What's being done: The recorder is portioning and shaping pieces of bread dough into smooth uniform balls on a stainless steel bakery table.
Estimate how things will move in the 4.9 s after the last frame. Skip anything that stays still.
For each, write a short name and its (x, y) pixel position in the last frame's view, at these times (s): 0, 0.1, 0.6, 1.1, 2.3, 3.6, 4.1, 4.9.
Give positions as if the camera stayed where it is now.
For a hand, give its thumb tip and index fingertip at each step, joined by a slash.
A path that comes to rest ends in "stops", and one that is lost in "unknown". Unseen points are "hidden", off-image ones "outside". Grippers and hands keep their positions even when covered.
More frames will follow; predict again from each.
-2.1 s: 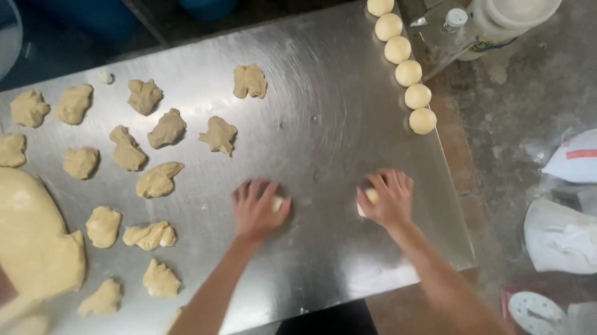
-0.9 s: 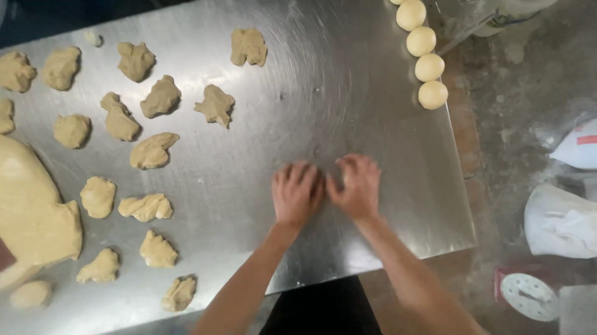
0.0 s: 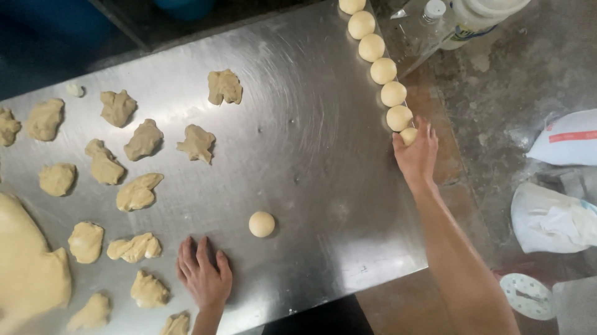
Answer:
dough ball: (262, 223) (262, 223) (262, 223) (418, 167) hidden (411, 170) stops
dough piece: (149, 289) (149, 289) (149, 289) (149, 289) (148, 289) (321, 207) (314, 236) (321, 236)
dough piece: (175, 325) (175, 325) (175, 325) (175, 325) outside (225, 260) (260, 270) (249, 271)
left hand: (220, 252)/(203, 237) (218, 254)/(201, 240) (218, 260)/(197, 244) (224, 277)/(208, 262) (175, 325)/(167, 319) (249, 250)/(234, 239) (280, 268)/(272, 252) (269, 269)/(263, 250)
right hand: (396, 136)/(421, 116) (393, 138)/(417, 117) (261, 247)/(266, 201) (406, 166)/(430, 149) (142, 318)/(116, 291) (298, 200)/(311, 193) (292, 239)/(297, 227) (300, 236)/(301, 230)

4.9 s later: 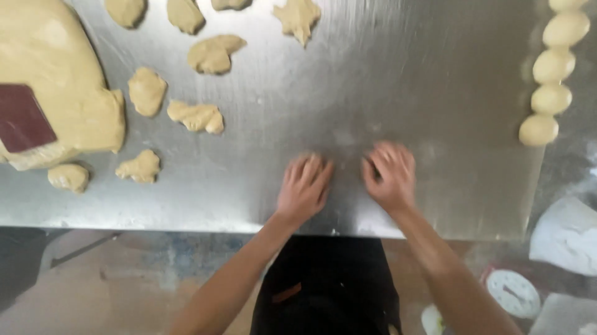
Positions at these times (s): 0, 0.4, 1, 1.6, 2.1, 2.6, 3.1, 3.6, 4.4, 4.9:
dough piece: (388, 171) (391, 159) (406, 128) (401, 168) (420, 132) (392, 144) (409, 165) (427, 158) (543, 158) (545, 161)
dough piece: (307, 181) (302, 174) (297, 141) (295, 170) (298, 134) (330, 152) (318, 171) (311, 155) (308, 157) (297, 151)
left hand: (327, 185)/(329, 164) (314, 181)/(321, 163) (325, 137)/(312, 121) (308, 177)/(315, 162) (315, 154)/(308, 135) (340, 143)/(337, 128) (333, 183)/(338, 167) (327, 157)/(324, 146) (280, 163)/(265, 141) (353, 224)/(358, 207)
right hand: (365, 164)/(370, 158) (373, 170)/(378, 163) (389, 115)/(403, 110) (390, 168)/(400, 156) (402, 150)/(417, 137) (366, 135)/(381, 124) (389, 172)/(393, 165) (407, 152)/(419, 147) (521, 152)/(562, 142) (298, 173)/(307, 142)

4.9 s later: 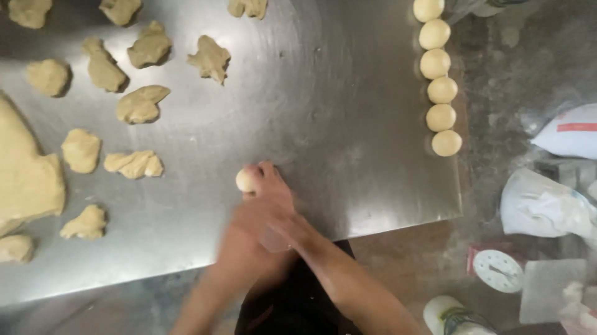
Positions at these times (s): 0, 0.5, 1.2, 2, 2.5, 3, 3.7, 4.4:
dough piece: (248, 180) (459, 178) (461, 171) (446, 115) (443, 159) stops
dough piece: (210, 59) (210, 59) (210, 59) (210, 59) (210, 59) (254, 125) (325, 152) (347, 127)
dough piece: (141, 104) (141, 104) (141, 104) (141, 104) (141, 104) (181, 138) (240, 165) (237, 143)
left hand: (289, 235)/(291, 218) outside (251, 279)/(255, 253) unknown
right hand: (251, 200)/(253, 170) (450, 180)/(472, 173) (505, 196)/(551, 185) (432, 129)/(442, 113) (235, 90)/(235, 49) (244, 141)/(248, 122) (303, 142)/(321, 133) (317, 161)/(329, 153)

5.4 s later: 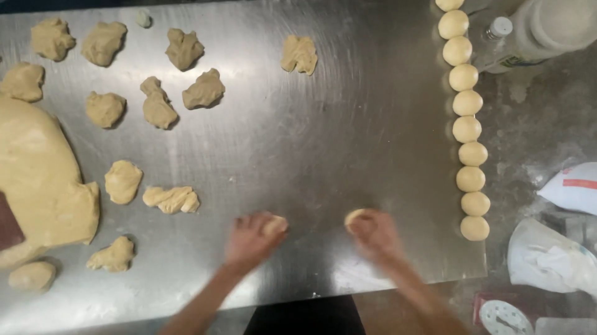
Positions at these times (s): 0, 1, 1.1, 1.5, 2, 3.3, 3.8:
dough piece: (358, 221) (357, 200) (363, 223) (364, 223) (378, 195) (370, 217) (370, 217)
dough piece: (272, 227) (303, 203) (290, 229) (286, 230) (285, 196) (288, 219) (288, 219)
left hand: (283, 239)/(285, 217) (325, 200)/(318, 184) (307, 233)/(308, 214) (295, 245)/(297, 228) (304, 211)/(294, 190) (260, 169)/(242, 150) (253, 175)/(242, 157)
right hand: (343, 230)/(345, 226) (336, 191)/(349, 185) (353, 214)/(358, 207) (355, 226)/(360, 225) (363, 190)/(373, 182) (415, 184)/(437, 148) outside

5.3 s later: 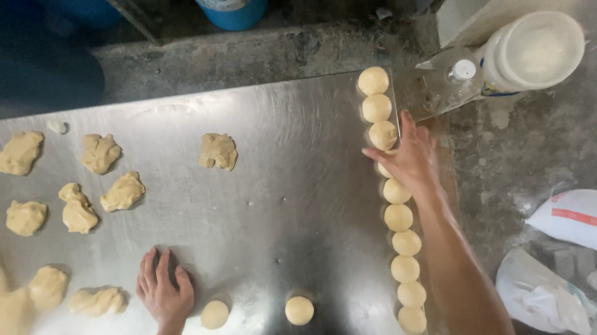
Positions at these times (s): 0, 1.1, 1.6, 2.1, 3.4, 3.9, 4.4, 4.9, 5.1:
right hand: (365, 156)/(408, 112) (377, 180)/(413, 154) (388, 209)/(419, 180) (393, 242)/(425, 211) (393, 278)/(442, 242) (403, 289)/(436, 262) (395, 317)/(437, 291) (313, 328)/(337, 294) (291, 319)/(299, 299)

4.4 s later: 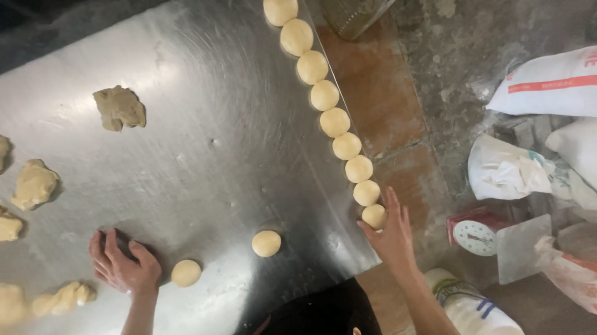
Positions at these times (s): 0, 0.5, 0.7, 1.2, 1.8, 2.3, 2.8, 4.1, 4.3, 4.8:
dough piece: (267, 243) (267, 243) (266, 246) (381, 236) (388, 240) (383, 239) (389, 236) (358, 303) (351, 320) hidden
dough piece: (186, 273) (186, 273) (186, 273) (186, 273) (362, 283) (362, 283) (398, 258) (396, 279) hidden hidden
left hand: (135, 243)/(113, 231) (135, 241)/(112, 229) (138, 243)/(116, 230) (167, 252)/(149, 235) (352, 293)/(364, 279) (396, 260)/(402, 246) (372, 242)/(397, 228) outside (189, 315)/(183, 290) (31, 252)/(43, 212)
right hand: (359, 223)/(392, 187) (280, 256)/(293, 218) (263, 255)/(266, 236) (372, 237)/(388, 222) (382, 288)/(398, 272) (351, 282)/(362, 267) (378, 259)/(415, 229) (340, 223)/(379, 199) (235, 219)/(237, 182) outside

